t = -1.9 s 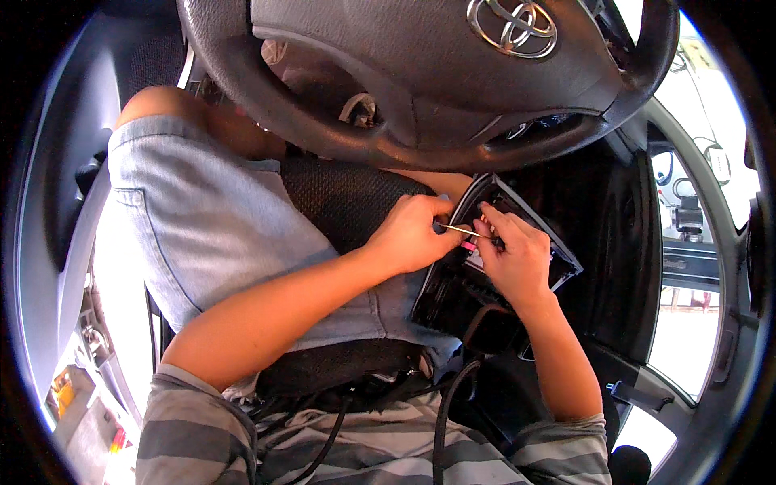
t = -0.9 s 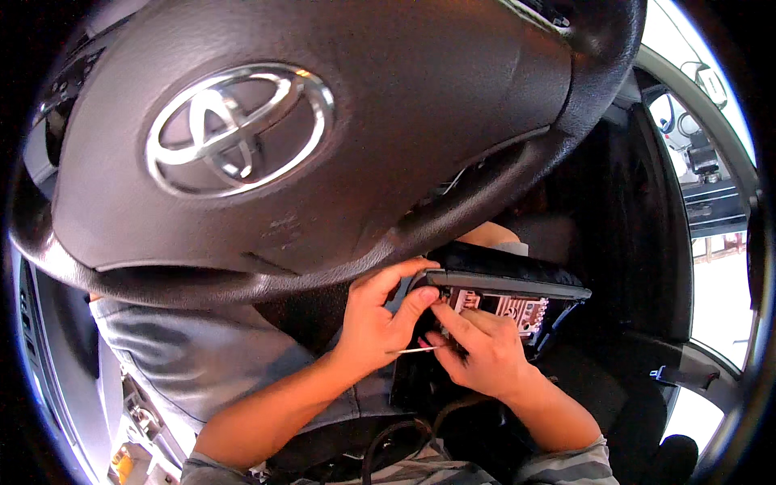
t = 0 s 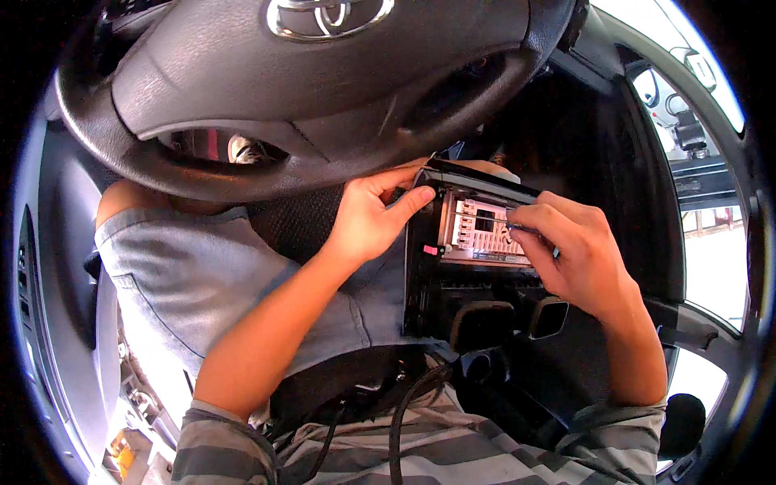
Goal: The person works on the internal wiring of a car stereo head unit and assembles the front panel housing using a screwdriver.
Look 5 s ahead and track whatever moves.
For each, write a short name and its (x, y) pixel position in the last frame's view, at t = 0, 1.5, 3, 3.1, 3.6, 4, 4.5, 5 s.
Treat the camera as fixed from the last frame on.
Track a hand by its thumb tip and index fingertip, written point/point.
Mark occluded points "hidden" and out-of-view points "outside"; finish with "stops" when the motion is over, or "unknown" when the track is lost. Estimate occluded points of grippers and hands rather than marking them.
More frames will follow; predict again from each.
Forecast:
screwdriver with thin metal shaft: (514, 228) (488, 207) (481, 195) (483, 196) (487, 194) (501, 203) (490, 205) (484, 198)
left hand: (429, 195)/(427, 168) (436, 214)/(433, 166) (434, 221)/(427, 162) (435, 221)/(426, 161) (438, 220)/(433, 158) stops
right hand: (523, 234)/(523, 221) (514, 216)/(507, 205) (507, 203)/(510, 194) (508, 206)/(511, 197) (506, 214)/(518, 200) (499, 215)/(521, 209) (499, 217)/(504, 227) (501, 207)/(501, 212)

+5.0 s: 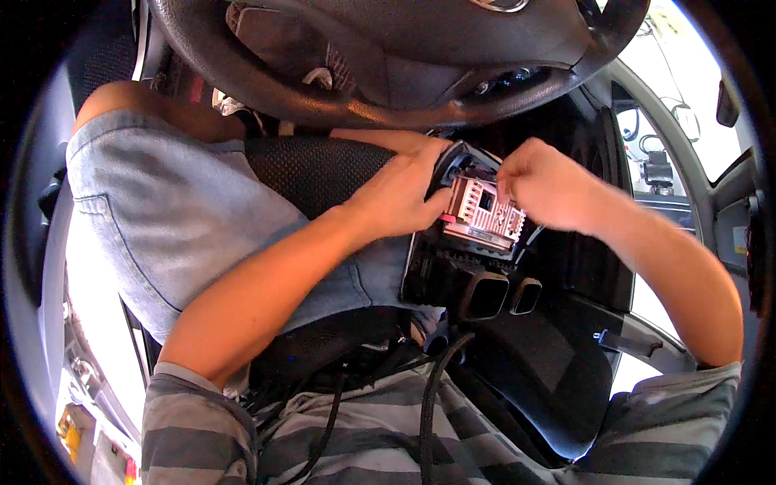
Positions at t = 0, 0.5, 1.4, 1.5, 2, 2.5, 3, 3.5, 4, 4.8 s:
screwdriver with thin metal shaft: (495, 176) (483, 169) (484, 170) (484, 173) (493, 175) (500, 178) (339, 309) (347, 397) (361, 425) (501, 207)
left hand: (448, 192)/(447, 144) (448, 189)/(436, 153) (447, 193)/(434, 159) (450, 193)/(432, 166) (451, 192)/(435, 165) (410, 228)/(384, 194) (283, 295)/(271, 282) (288, 290)/(293, 281) (298, 302)/(292, 293) (422, 206)/(403, 180)
right hand: (510, 186)/(506, 191) (512, 182)/(512, 170) (514, 195)/(507, 176) (513, 200)/(511, 183) (513, 197)/(514, 181) (518, 189)/(522, 191) (333, 347)/(346, 313) (357, 380)/(350, 374) (371, 406)/(357, 399) (508, 221)/(509, 206)

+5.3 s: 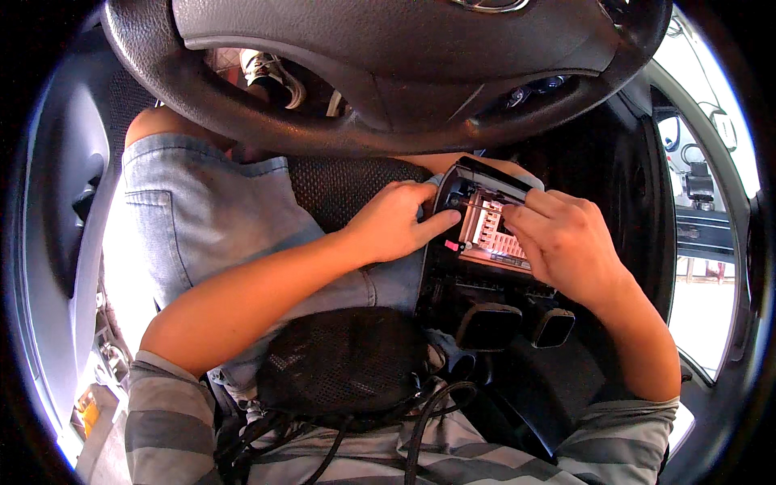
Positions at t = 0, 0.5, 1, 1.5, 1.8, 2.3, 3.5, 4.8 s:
screwdriver with thin metal shaft: (502, 211) (497, 203) (503, 207) (481, 203) (487, 201) (491, 202) (499, 200) (501, 202)
left hand: (456, 218)/(442, 207) (455, 218)/(443, 200) (457, 220)/(440, 208) (459, 216)/(441, 201) (463, 213)/(443, 201) (466, 207)/(451, 199) (462, 209)/(458, 195) (456, 218)/(439, 199)
right hand: (523, 235)/(518, 221) (516, 238)/(519, 226) (508, 202)/(513, 214) (515, 222)/(513, 209) (522, 213)/(517, 202) (530, 219)/(518, 203) (535, 219)/(522, 196) (532, 220)/(523, 203)

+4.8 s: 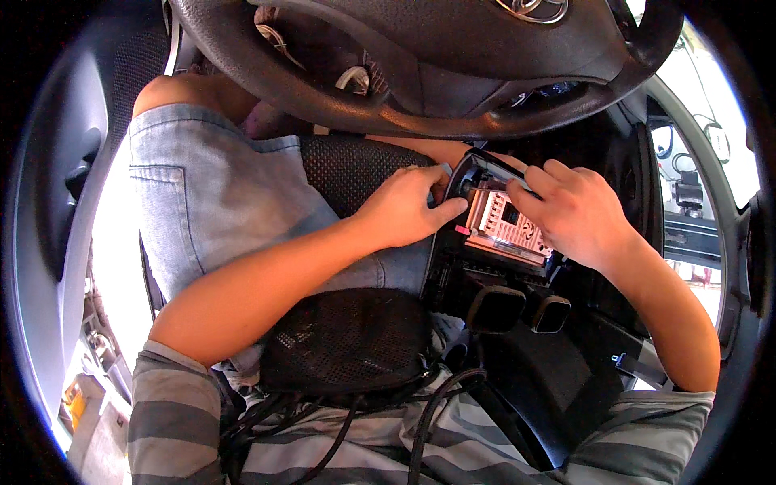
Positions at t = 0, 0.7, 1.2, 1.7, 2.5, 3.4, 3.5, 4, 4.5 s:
car stereo head unit in black panel housing: (503, 246) (500, 245) (502, 248) (500, 248) (508, 250) (492, 238) (494, 237) (506, 237) (532, 250)
screwdriver with thin metal shaft: (504, 192) (496, 191) (494, 189) (494, 191) (558, 189) (537, 271) (536, 270) (535, 270) (505, 310)
left hand: (459, 206)/(442, 188) (460, 204)/(442, 187) (461, 203)/(443, 175) (462, 202)/(446, 174) (457, 198)/(437, 179) (420, 174)/(418, 163) (495, 189)/(482, 192) (551, 296)/(557, 296) (535, 307)/(538, 309)
right hand: (533, 209)/(525, 193) (531, 219)/(517, 196) (535, 214)/(524, 195) (534, 215)/(523, 198) (565, 200)/(568, 194) (537, 261)/(514, 270) (537, 261)/(514, 270) (534, 267)/(515, 270) (503, 313)/(494, 313)

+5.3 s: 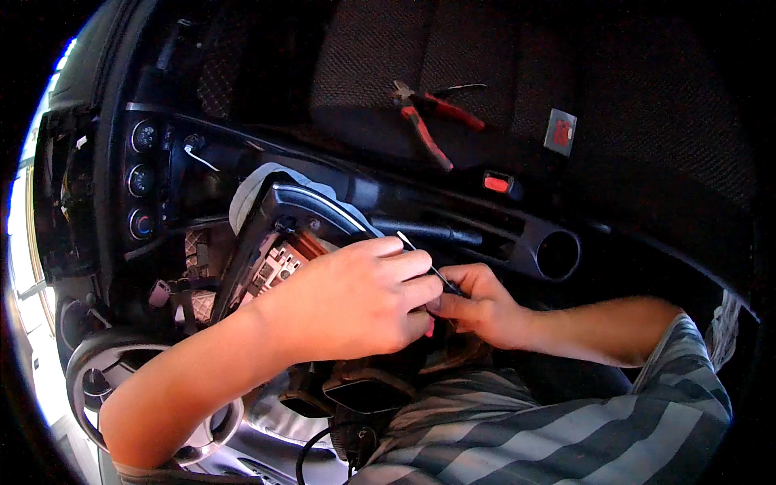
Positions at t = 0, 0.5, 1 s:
screwdriver with thin metal shaft: (441, 278) (444, 314) (436, 289)

